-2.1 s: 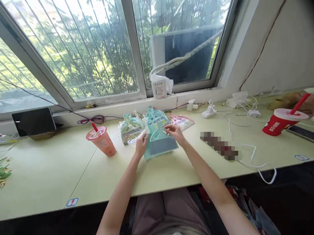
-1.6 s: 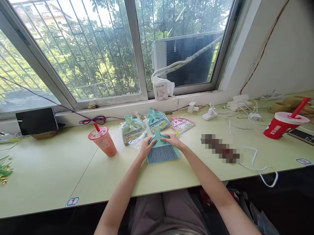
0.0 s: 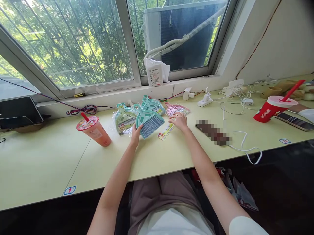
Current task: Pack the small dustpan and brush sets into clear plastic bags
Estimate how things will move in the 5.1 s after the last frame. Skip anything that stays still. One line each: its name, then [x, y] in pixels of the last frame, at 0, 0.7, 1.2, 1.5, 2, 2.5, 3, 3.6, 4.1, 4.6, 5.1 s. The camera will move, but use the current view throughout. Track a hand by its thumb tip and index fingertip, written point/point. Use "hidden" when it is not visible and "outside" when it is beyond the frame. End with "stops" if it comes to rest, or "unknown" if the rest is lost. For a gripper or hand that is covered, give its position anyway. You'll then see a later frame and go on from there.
teal dustpan and brush set: [148, 121] [147, 121] [147, 122] [150, 122] [152, 123] [145, 119] [153, 117] [154, 120] [156, 119] [159, 119] [154, 128]
yellow printed label card: [166, 132] [162, 133] [164, 134] [155, 131] [155, 134] [152, 124] [160, 119] [161, 121] [164, 118] [168, 117] [162, 126]
clear plastic bag: [128, 130] [128, 130] [128, 130] [128, 130] [128, 130] [128, 130] [120, 128] [122, 126] [122, 121] [137, 128] [130, 119]
left hand: [142, 124]/[141, 123] [141, 124]/[139, 123] [141, 124]/[140, 124] [146, 125]/[145, 125] [151, 129]/[148, 125] [145, 126]/[139, 124] [138, 126]/[136, 121] [128, 129]/[132, 128] [125, 129]/[132, 127] [142, 133]/[142, 128] [130, 126]/[131, 124]
right hand: [169, 121]/[171, 120] [165, 132]/[164, 130] [164, 134]/[163, 132] [157, 130]/[157, 130] [156, 130]/[157, 126] [157, 122]/[157, 120] [160, 122]/[160, 120] [162, 123]/[161, 120] [166, 121]/[164, 119] [169, 120]/[167, 118] [165, 127]/[162, 126]

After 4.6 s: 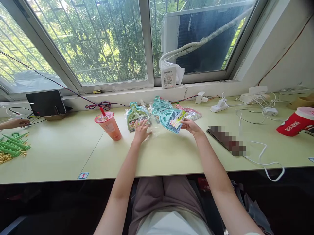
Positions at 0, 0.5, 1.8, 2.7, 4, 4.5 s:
teal dustpan and brush set: [170, 119] [164, 128] [158, 120] [161, 117] [161, 120] [158, 121]
yellow printed label card: [178, 119] [172, 127] [163, 124] [169, 120] [166, 124] [162, 127]
clear plastic bag: [151, 125] [144, 116] [143, 110] [156, 110] [156, 114] [154, 116]
left hand: [151, 132]/[152, 127] [140, 123]/[141, 122] [147, 123]/[140, 118] [157, 124]/[155, 119] [157, 125]/[157, 122] [158, 128]/[157, 126]
right hand: [180, 122]/[178, 120] [175, 128]/[172, 127] [164, 126]/[165, 124] [167, 124]/[168, 123] [166, 125]/[167, 124] [163, 127]/[164, 125]

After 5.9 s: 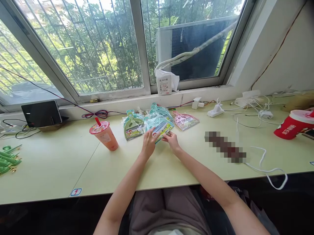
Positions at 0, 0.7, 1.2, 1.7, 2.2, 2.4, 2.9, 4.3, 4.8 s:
teal dustpan and brush set: [159, 127] [151, 133] [151, 133] [157, 124] [157, 124] [163, 123] [158, 124] [161, 129] [163, 129]
yellow printed label card: [163, 132] [158, 134] [158, 135] [164, 129] [162, 131] [166, 130] [163, 132] [165, 134] [165, 136]
clear plastic bag: [156, 125] [150, 132] [150, 131] [157, 123] [157, 124] [163, 123] [158, 124] [162, 130] [163, 130]
left hand: [154, 138]/[161, 133] [154, 136]/[156, 129] [154, 138]/[159, 129] [158, 138]/[163, 131] [154, 132]/[151, 128] [164, 138]/[164, 136] [157, 134]/[154, 132] [159, 138]/[159, 137] [155, 133]/[159, 135]
right hand: [162, 134]/[163, 132] [156, 140]/[157, 137] [156, 139]/[157, 138] [162, 133]/[163, 131] [163, 132]/[164, 131] [167, 131]/[168, 130] [164, 133]/[164, 132] [174, 126]/[174, 128] [172, 130]/[172, 125]

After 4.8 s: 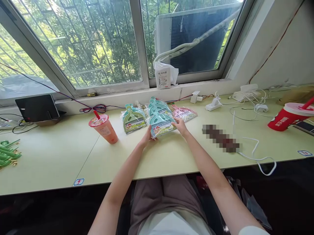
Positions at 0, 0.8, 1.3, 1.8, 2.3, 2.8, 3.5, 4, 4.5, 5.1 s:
teal dustpan and brush set: [161, 123] [164, 116] [154, 112] [159, 112] [164, 112] [158, 110] [157, 111] [154, 107] stops
yellow printed label card: [164, 129] [165, 124] [158, 118] [162, 118] [166, 119] [162, 117] [161, 117] [157, 113] stops
clear plastic bag: [161, 123] [164, 117] [154, 112] [160, 113] [164, 113] [158, 111] [157, 111] [154, 108] stops
left hand: [154, 126]/[158, 128] [156, 125]/[156, 125] [153, 120]/[151, 119] [159, 122]/[158, 118] [153, 119]/[153, 119] [155, 116]/[150, 112] [153, 120]/[153, 116] [148, 117]/[149, 113] stops
right hand: [170, 123]/[170, 118] [172, 117]/[173, 114] [168, 111]/[167, 110] unknown

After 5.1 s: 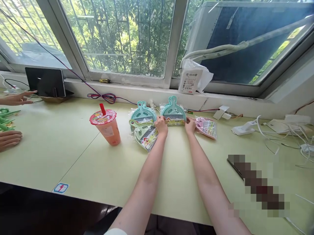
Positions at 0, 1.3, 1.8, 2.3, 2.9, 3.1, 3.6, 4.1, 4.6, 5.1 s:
teal dustpan and brush set: [173, 114] [184, 131] stops
yellow printed label card: [174, 121] [185, 139] stops
clear plastic bag: [173, 114] [184, 132] stops
bagged green dustpan set: [146, 134] [146, 134] [144, 146] [146, 139] [141, 118] [141, 119] [143, 119] [144, 119] stops
left hand: [161, 123]/[165, 120] [171, 147]/[176, 138] [133, 151]/[127, 140] [138, 146]/[132, 135] [133, 126]/[130, 124] [135, 125]/[128, 120] [134, 125]/[132, 122] stops

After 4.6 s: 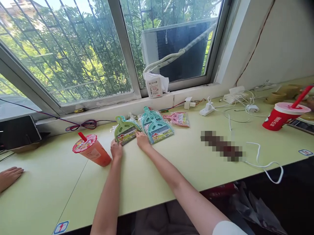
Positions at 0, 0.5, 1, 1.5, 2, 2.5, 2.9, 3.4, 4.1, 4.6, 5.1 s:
bagged pink dustpan set: [178, 119] [178, 119] [178, 119] [178, 119] [178, 119] [178, 119] [178, 119] [178, 119] [176, 118] [154, 119] [146, 131]
left hand: [120, 141]/[118, 138] [119, 141]/[117, 139] [119, 141]/[118, 140] [118, 141]/[118, 140] [119, 141]/[117, 140] [119, 141]/[117, 140] [118, 141]/[117, 140] [118, 139]/[114, 138] [137, 143]/[141, 140] [147, 131]/[151, 127] [148, 137]/[149, 132]
right hand: [138, 137]/[135, 132] [139, 137]/[136, 132] [140, 136]/[137, 131] [140, 136]/[137, 131] [140, 136]/[137, 131] [140, 136]/[136, 131] [135, 138]/[131, 137] [134, 140]/[129, 139] [177, 124]/[179, 124] [163, 128]/[161, 125] [155, 141]/[153, 136]

